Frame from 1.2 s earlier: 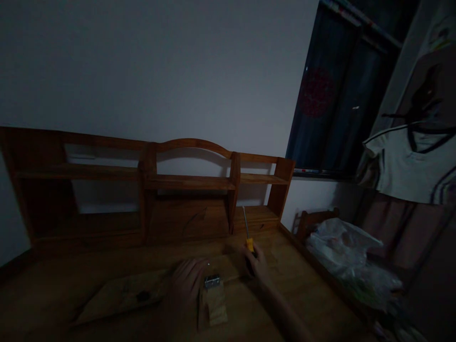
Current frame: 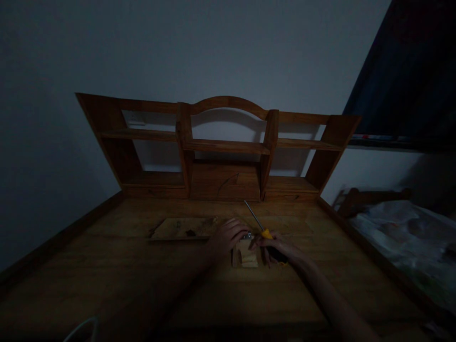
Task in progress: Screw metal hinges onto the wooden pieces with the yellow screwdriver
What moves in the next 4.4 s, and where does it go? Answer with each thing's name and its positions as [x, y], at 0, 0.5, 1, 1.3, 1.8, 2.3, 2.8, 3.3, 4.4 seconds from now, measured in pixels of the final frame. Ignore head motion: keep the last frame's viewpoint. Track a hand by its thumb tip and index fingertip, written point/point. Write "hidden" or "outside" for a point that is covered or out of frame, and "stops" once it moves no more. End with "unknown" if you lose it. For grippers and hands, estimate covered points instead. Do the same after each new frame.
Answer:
yellow and black screwdriver: [266, 235] [267, 233] [267, 233] [267, 232] [272, 231] [278, 228] [276, 183] [278, 180] [256, 205]
left hand: [247, 233]/[251, 232] [248, 236]/[252, 235] [249, 238]/[255, 235] [249, 236]/[252, 230] [238, 245]/[228, 259] [239, 250]/[227, 252] [239, 250]/[235, 252] [240, 249]/[230, 252] [238, 249]/[233, 254]
right hand: [258, 240]/[252, 249] [258, 240]/[251, 246] [258, 239]/[260, 253] [258, 238]/[260, 252] [263, 237]/[268, 249] [267, 232]/[267, 241] [285, 191]/[280, 185] [289, 183]/[291, 173] [251, 199]/[253, 182]

